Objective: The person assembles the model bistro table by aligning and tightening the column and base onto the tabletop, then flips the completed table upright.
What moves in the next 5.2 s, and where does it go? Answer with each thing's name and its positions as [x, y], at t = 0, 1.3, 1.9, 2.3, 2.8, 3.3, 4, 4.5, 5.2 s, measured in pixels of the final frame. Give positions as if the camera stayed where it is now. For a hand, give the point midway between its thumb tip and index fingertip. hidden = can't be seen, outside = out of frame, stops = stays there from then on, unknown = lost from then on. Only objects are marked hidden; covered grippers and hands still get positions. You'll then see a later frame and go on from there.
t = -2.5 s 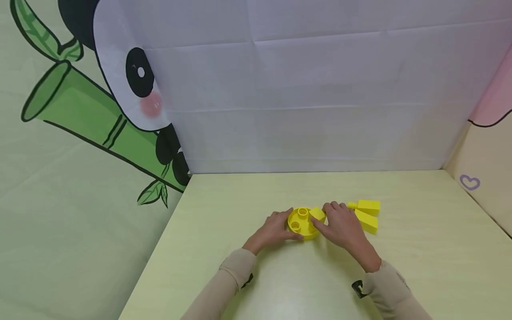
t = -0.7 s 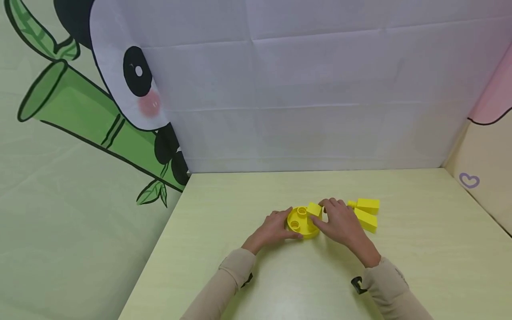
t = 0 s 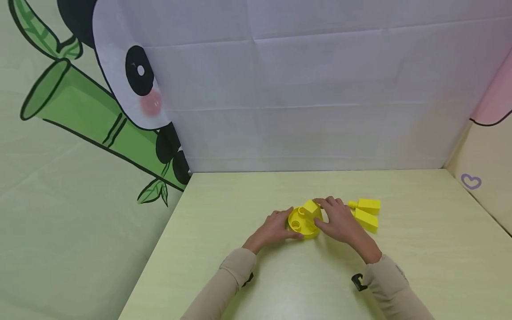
right hand: [306, 209] [306, 208] [311, 211] [310, 212] [313, 215] [315, 215] [315, 218] [310, 217] [310, 218]

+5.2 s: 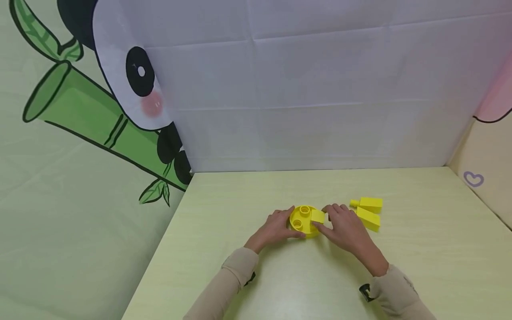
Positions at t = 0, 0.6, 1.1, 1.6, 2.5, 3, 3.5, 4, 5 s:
yellow block leg with threaded tip: [317, 219] [314, 216] [314, 215] [313, 212] [313, 210] [315, 209] [318, 209] [321, 210] [323, 212]
right hand: [311, 219] [309, 216] [305, 214] [305, 210] [309, 209] [306, 204] [311, 205] [316, 208] [316, 212]

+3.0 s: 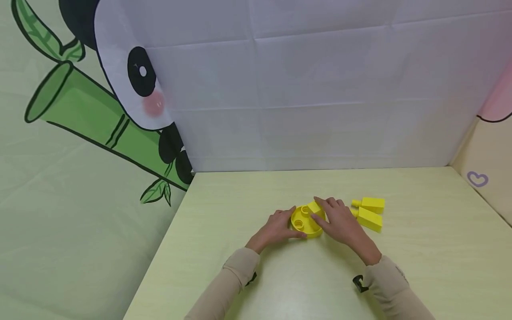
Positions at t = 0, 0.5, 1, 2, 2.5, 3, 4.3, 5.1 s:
yellow block leg with threaded tip: [315, 212] [319, 212] [322, 213] [324, 216] [322, 218] [322, 218] [318, 224] [318, 224]
yellow block leg with threaded tip: [368, 219] [368, 219] [368, 219] [368, 219] [368, 219] [368, 219] [342, 196] [310, 202]
right hand: [307, 207] [312, 208] [316, 211] [316, 214] [318, 218] [319, 215] [339, 196] [304, 199]

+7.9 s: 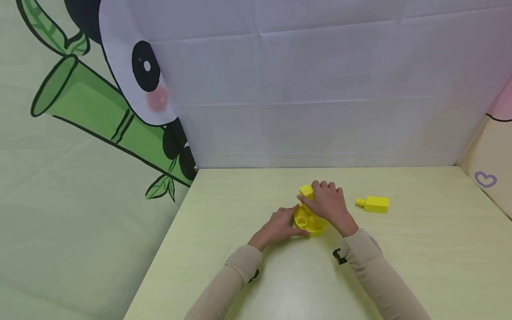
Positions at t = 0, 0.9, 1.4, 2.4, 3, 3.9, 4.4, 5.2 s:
right hand: [299, 192] [307, 191] [308, 191] [310, 200] [306, 203] [302, 204] [301, 201] [298, 197]

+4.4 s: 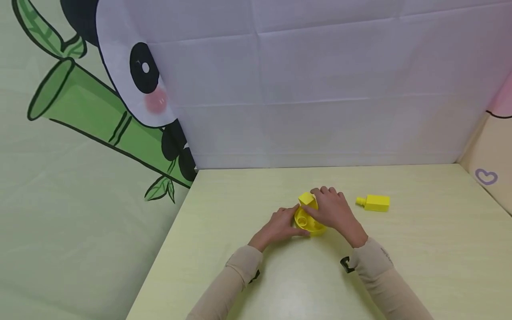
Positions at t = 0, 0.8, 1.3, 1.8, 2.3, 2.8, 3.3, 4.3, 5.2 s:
yellow block leg with threaded tip: [376, 203] [376, 203] [376, 203] [376, 203] [376, 203] [376, 203] [376, 203] [376, 203] [365, 229]
left hand: [299, 217] [299, 217] [297, 219] [295, 222] stops
right hand: [300, 200] [297, 196] [299, 197] [299, 201] [298, 198] [300, 198] [301, 198] [371, 211] [368, 213]

